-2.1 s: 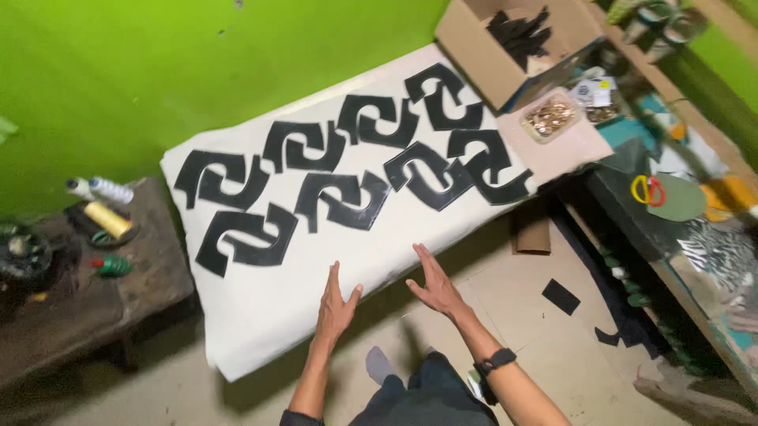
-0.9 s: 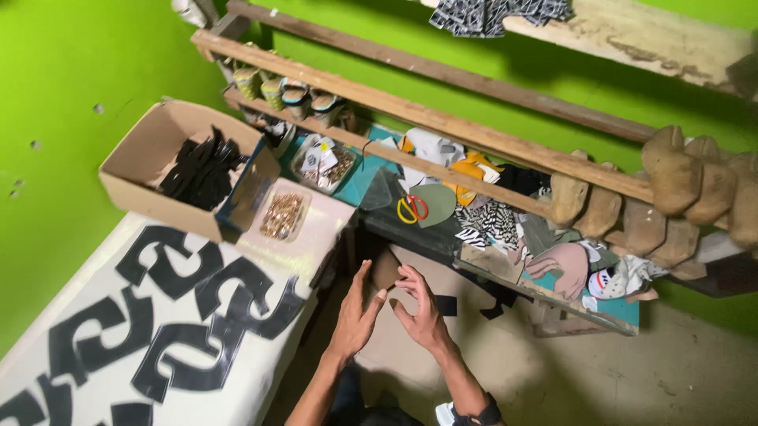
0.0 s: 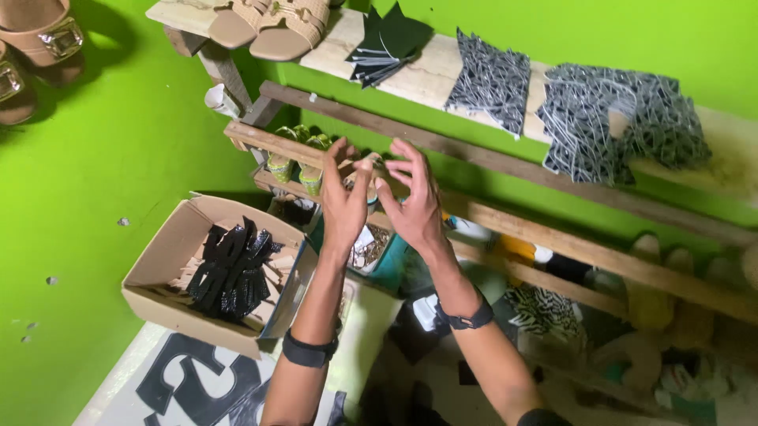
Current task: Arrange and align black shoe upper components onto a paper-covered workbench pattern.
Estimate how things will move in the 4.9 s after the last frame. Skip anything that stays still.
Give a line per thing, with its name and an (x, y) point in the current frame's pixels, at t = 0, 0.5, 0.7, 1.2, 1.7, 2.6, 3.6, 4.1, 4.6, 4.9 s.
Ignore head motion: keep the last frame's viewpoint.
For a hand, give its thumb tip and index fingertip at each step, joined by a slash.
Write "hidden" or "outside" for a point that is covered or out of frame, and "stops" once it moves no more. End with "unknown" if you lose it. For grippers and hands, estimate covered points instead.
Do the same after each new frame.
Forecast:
stack of black half-moon shoe pieces: (388, 45) (388, 45) (401, 57) (398, 52) (369, 81) (329, 369) (324, 370) (332, 345) (329, 350) (325, 358)
left hand: (365, 164)/(342, 141) (382, 103)/(341, 78) (381, 99)/(348, 80) (380, 96)/(358, 80) (363, 128)/(345, 106) (345, 389)/(327, 387) (328, 388)/(304, 386) (321, 365)/(309, 358) (325, 378)/(303, 367) (319, 396)/(306, 392)
right hand: (379, 183)/(399, 141) (383, 126)/(420, 70) (386, 116)/(419, 53) (388, 113)/(392, 77) (376, 147)/(373, 112) (348, 381)/(345, 356) (341, 382)/(337, 359) (337, 362)/(348, 349) (337, 355)/(345, 342) (334, 356)/(337, 346)

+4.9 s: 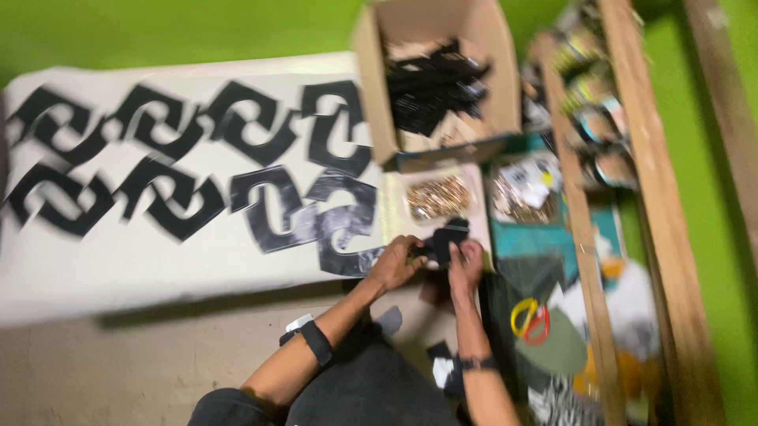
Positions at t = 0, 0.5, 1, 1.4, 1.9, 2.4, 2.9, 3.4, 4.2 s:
stack of black half-moon shoe pieces: (447, 240) (444, 273) (444, 273) (444, 273) hidden hidden hidden hidden hidden
single black half-moon shoe piece: hidden (328, 322) (171, 384) (75, 409) (16, 368) outside (3, 289) outside outside
left hand: (424, 262)/(418, 245) (316, 307)/(310, 300) (137, 384)/(139, 378) (44, 422)/(50, 410) (5, 377)/(4, 371) outside outside outside outside
right hand: (452, 247)/(462, 245) (337, 311)/(337, 298) (192, 373)/(195, 364) (90, 394)/(99, 386) (25, 352)/(27, 347) (18, 287)/(21, 281) (19, 283)/(27, 278) (16, 289)/(24, 279) (12, 288)/(19, 280)

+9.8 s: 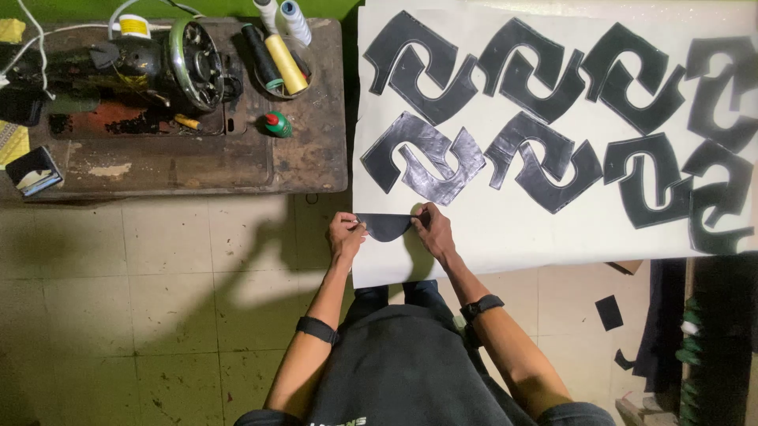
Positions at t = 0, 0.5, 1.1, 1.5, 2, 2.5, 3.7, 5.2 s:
single black half-moon shoe piece: (385, 226) (390, 229) (389, 229) (389, 230) (385, 223) (383, 217) (359, 199) (366, 171)
left hand: (363, 225)/(355, 218) (367, 222)/(356, 215) (371, 223)/(349, 206) (371, 223)/(358, 212) (367, 224)/(375, 212) (384, 244)/(393, 222) (385, 235)/(383, 209) (566, 191)/(559, 177)
right hand: (414, 219)/(420, 214) (416, 221)/(423, 216) (419, 223)/(425, 218) (415, 220)/(424, 218) (409, 237)/(400, 218) (408, 248)/(402, 215) (404, 224)/(400, 197) (641, 191)/(643, 177)

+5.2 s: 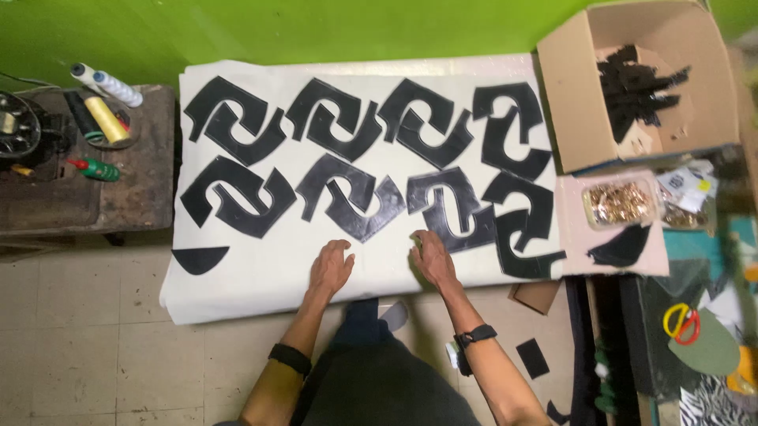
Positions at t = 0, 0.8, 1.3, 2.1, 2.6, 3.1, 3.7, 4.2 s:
large white paper sheet: (365, 189) (354, 198) (357, 186) (361, 159) (391, 156) stops
left hand: (351, 256)/(347, 244) (351, 98)/(353, 83) (355, 78)/(352, 72) (352, 56)/(352, 42) (384, 135)/(374, 116) (403, 184)/(384, 155) (343, 274)/(324, 253) (249, 271)/(232, 248)
right hand: (414, 248)/(415, 234) (400, 97)/(400, 81) (407, 72)/(404, 67) (403, 36)/(404, 25) (387, 118)/(395, 96) (395, 162)/(410, 132) (359, 257)/(363, 227) (263, 272)/(251, 249)

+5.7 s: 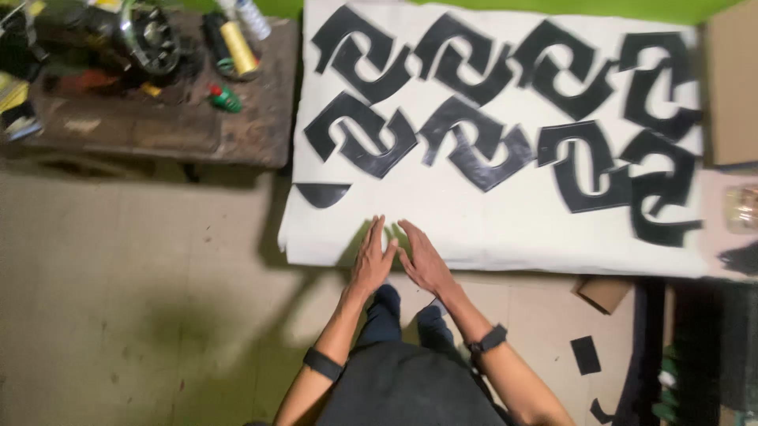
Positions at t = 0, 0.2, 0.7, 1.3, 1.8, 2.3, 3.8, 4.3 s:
single black half-moon shoe piece: (322, 194) (322, 194) (339, 188) (325, 174) (331, 176) (332, 178) (327, 179) (318, 181)
left hand: (394, 242)/(380, 216) (359, 218)/(351, 202) (333, 199)/(344, 178) (331, 184)/(326, 178) (318, 181)/(316, 179) (319, 186)/(316, 185) (336, 212)/(331, 188) (339, 219)/(334, 195)
right hand: (401, 250)/(404, 220) (379, 233)/(376, 207) (357, 196)/(360, 180) (345, 193)/(357, 176) (354, 182)/(359, 174) (351, 182)/(360, 174) (363, 222)/(358, 190) (360, 222)/(349, 192)

